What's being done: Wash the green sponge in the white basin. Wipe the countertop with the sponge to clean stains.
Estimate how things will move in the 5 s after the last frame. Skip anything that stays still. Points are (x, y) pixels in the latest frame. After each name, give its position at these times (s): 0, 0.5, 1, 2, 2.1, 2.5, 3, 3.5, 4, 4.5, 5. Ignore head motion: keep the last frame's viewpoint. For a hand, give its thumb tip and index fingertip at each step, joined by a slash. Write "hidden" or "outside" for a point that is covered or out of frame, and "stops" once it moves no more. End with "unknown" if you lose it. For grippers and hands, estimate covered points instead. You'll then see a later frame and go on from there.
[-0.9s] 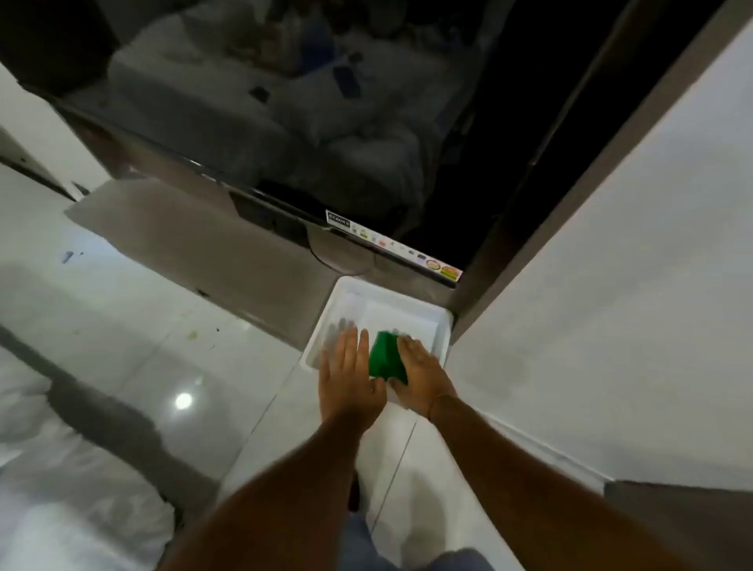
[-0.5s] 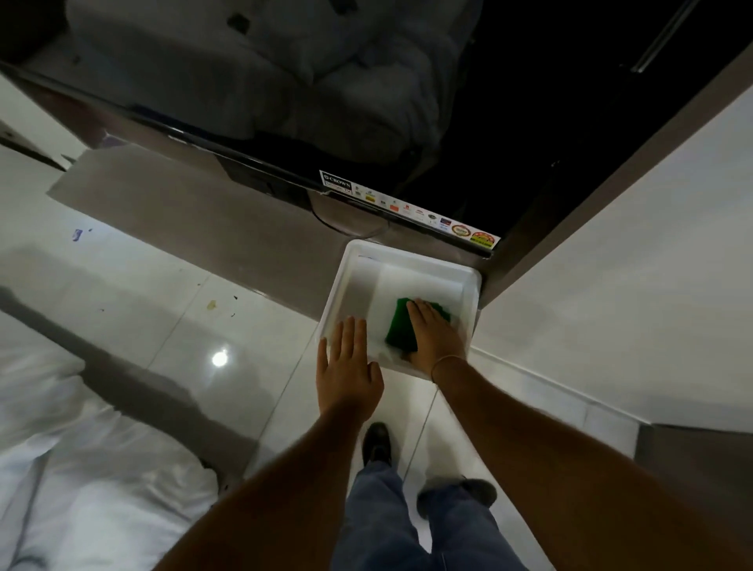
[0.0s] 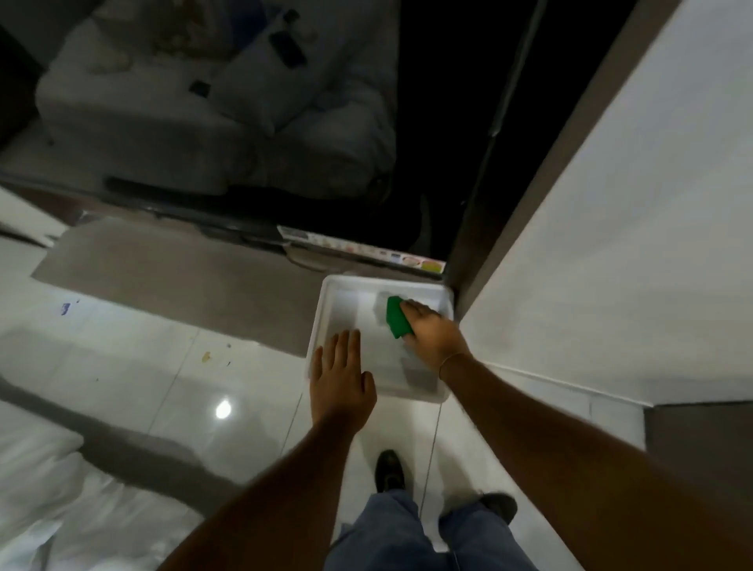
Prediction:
green sponge cloth: (400, 317) (679, 380) outside outside outside outside outside outside outside outside outside
left hand: (366, 370)/(353, 333) (614, 399)/(627, 377) outside outside outside outside outside outside outside outside outside
right hand: (403, 327)/(405, 296) (673, 390)/(685, 363) outside outside outside outside outside outside outside outside outside

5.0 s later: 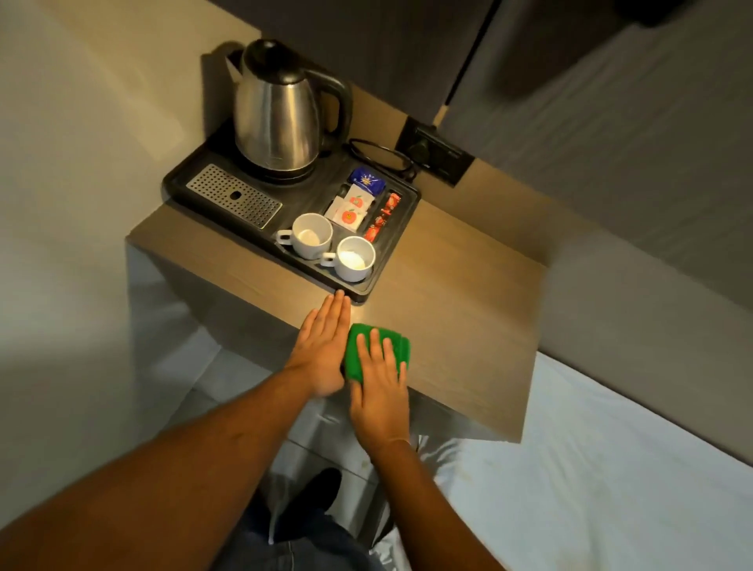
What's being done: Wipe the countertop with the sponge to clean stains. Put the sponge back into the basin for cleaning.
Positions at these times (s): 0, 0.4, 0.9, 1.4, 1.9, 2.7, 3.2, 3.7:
green sponge cloth: (376, 352) (527, 370) (482, 356) (461, 238) (466, 344) (279, 335) (46, 513) outside
left hand: (346, 372)/(342, 296) (343, 377)/(343, 299) (339, 376)/(343, 299) (336, 372)/(344, 298) (338, 376)/(345, 299) (262, 378)/(219, 317) outside outside
right hand: (357, 377)/(365, 335) (508, 375)/(533, 359) (467, 380)/(480, 343) (442, 249)/(457, 224) (456, 366)/(462, 326) (301, 309)/(284, 311) (20, 536)/(45, 498) outside

